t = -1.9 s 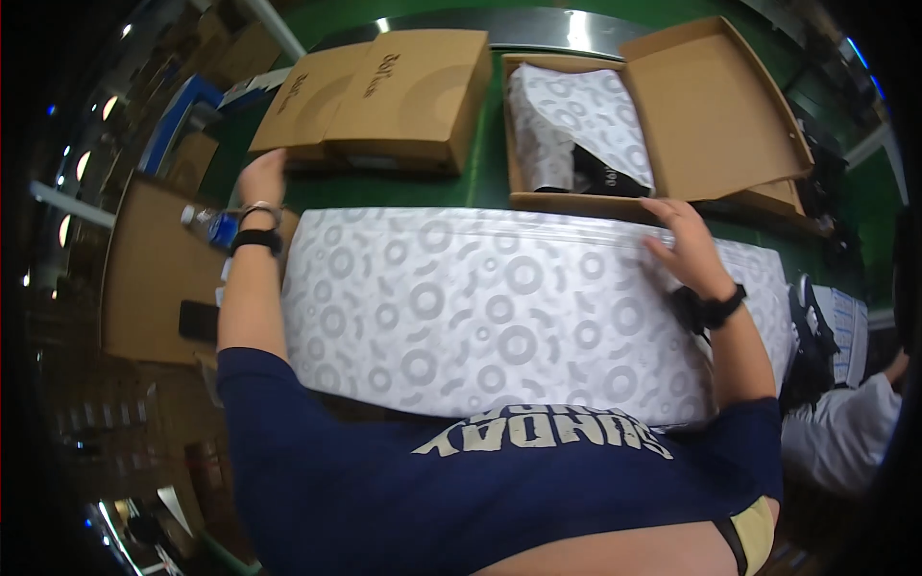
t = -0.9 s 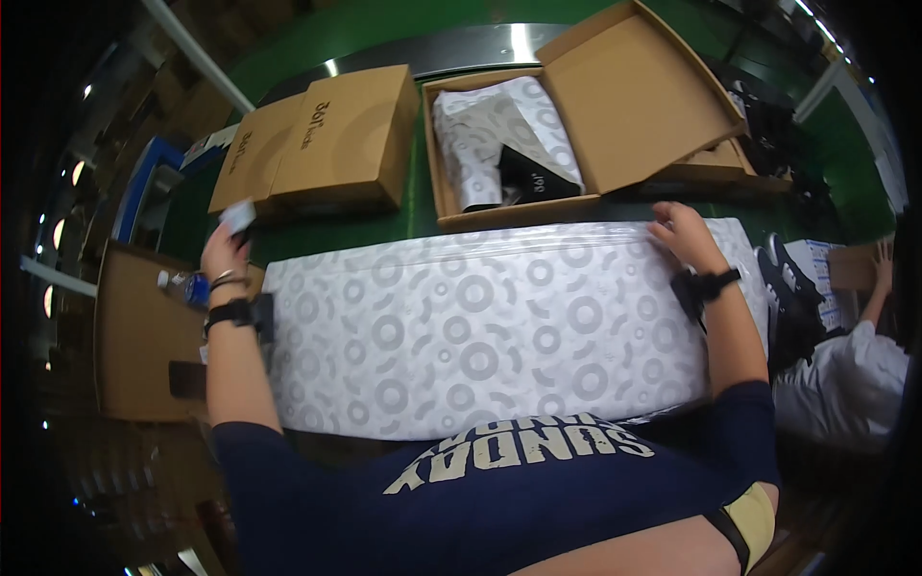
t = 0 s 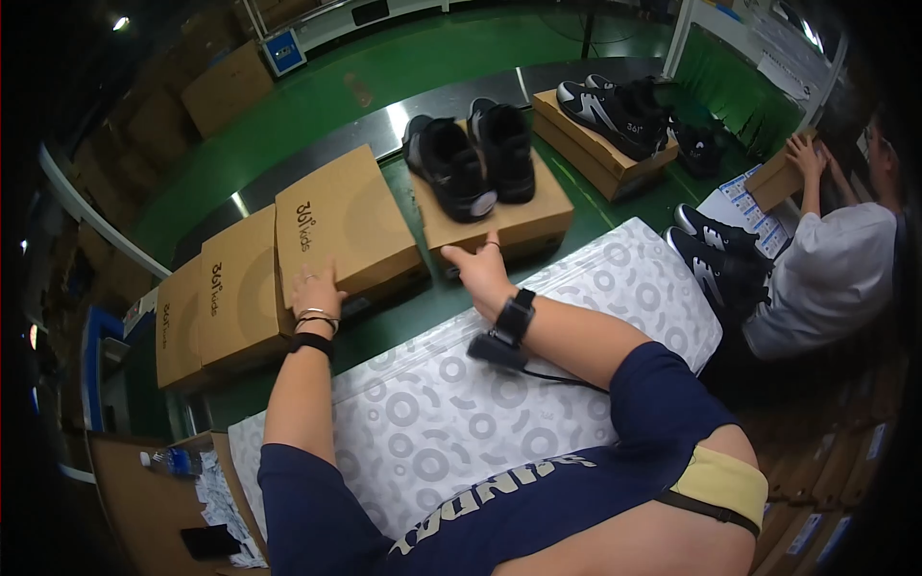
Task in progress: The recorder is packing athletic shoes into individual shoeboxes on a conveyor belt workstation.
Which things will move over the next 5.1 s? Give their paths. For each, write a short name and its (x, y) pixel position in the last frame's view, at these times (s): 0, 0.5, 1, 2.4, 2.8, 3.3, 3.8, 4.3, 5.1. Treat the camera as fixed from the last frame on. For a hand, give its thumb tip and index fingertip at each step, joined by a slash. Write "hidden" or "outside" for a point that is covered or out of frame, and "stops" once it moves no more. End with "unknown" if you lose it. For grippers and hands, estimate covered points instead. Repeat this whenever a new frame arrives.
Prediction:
brown 361 kids shoebox: (350, 230) (317, 255) stops
brown 361 kids shoebox: (493, 209) (445, 226) (445, 226) (445, 226) (445, 226) (445, 226) (445, 226) (445, 226) (402, 218)
black and silver sneaker: (447, 166) (461, 307) (445, 402) hidden hidden hidden hidden hidden hidden
black and silver sneaker: (501, 147) (470, 169) (470, 169) (470, 169) (475, 169) (532, 372) (527, 374) (527, 374) hidden
patterned white wrapping paper sheet: (483, 389) (483, 389) (483, 389) (512, 373) (502, 380) (456, 414) (541, 358) (571, 375) (492, 418)
left hand: (342, 295)/(327, 258) (436, 322)/(375, 286) (305, 492)/(277, 485) (478, 417)/(471, 370) (488, 434)/(492, 383) (470, 424)/(465, 356) unknown
right hand: (452, 243)/(499, 216) (505, 277)/(472, 218) (430, 329)/(423, 311) (557, 274)/(568, 228) (475, 169)/(484, 148) (607, 391)/(605, 391) (670, 326)/(670, 316) (542, 544)/(535, 532) (476, 254)/(489, 205)

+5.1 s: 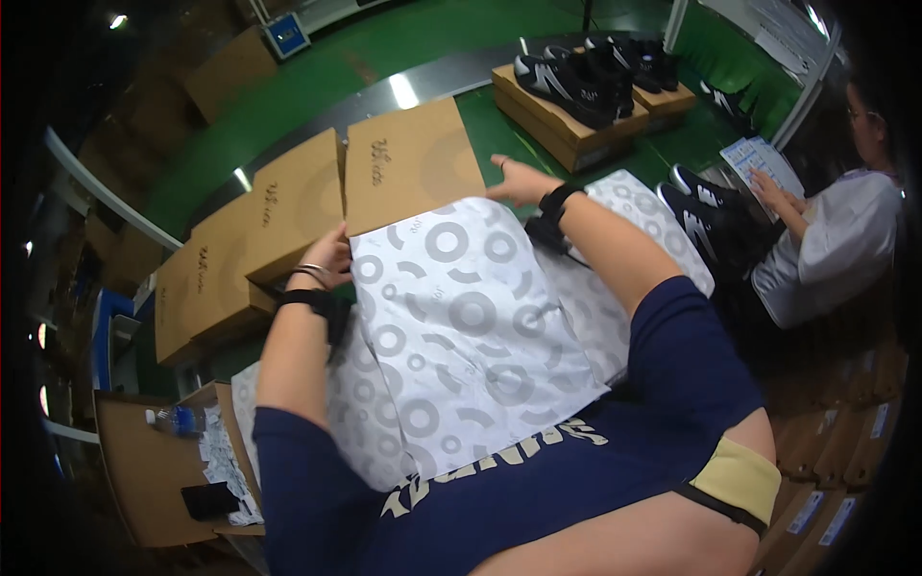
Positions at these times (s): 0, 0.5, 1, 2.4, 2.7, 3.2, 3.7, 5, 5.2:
brown 361 kids shoebox: (413, 163) (434, 166) (426, 144) (426, 144) (443, 183) (441, 171) (425, 161) hidden hidden
brown 361 kids shoebox: (566, 121) (566, 121) (566, 121) (566, 121) (566, 121) (566, 121) (553, 121) (479, 146) (474, 148)
black and silver sneaker: (568, 89) (568, 89) (568, 89) (568, 89) (568, 89) (568, 89) (568, 89) (451, 262) (458, 313)
patterned white wrapping paper sheet: (468, 331) (468, 331) (473, 278) (435, 169) (435, 169) hidden hidden hidden hidden
left hand: (344, 225)/(363, 241) (379, 219)/(404, 233) (422, 342)/(382, 274) (223, 293)/(231, 286) (356, 191)/(380, 216) (392, 171)/(372, 160) (515, 211)/(506, 179) (401, 282)/(412, 259) (368, 350)/(366, 334)
right hand: (482, 199)/(497, 159) (547, 143)/(530, 165) (552, 343)/(532, 274) (562, 210)/(564, 196) (528, 212)/(521, 167) (543, 196)/(543, 180) (572, 165)/(595, 167) (443, 196)/(439, 136) (446, 228)/(438, 216)

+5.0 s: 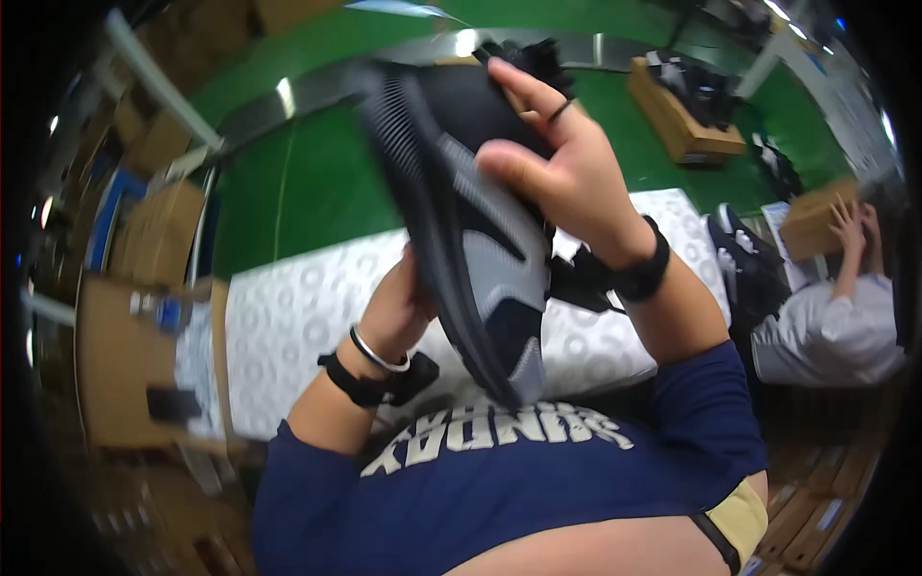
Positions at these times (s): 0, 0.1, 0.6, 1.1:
black and silver sneaker: (468, 223) (457, 282) (457, 309) (452, 228)
patterned white wrapping paper sheet: (432, 310) (432, 310) (405, 333) (395, 345)
left hand: (404, 236)/(420, 214) (354, 306)/(353, 288) (228, 314)/(227, 311) (265, 327)/(247, 323)
right hand: (482, 144)/(489, 79) (463, 187)/(456, 174) (469, 233)/(463, 214) (262, 293)/(262, 282)

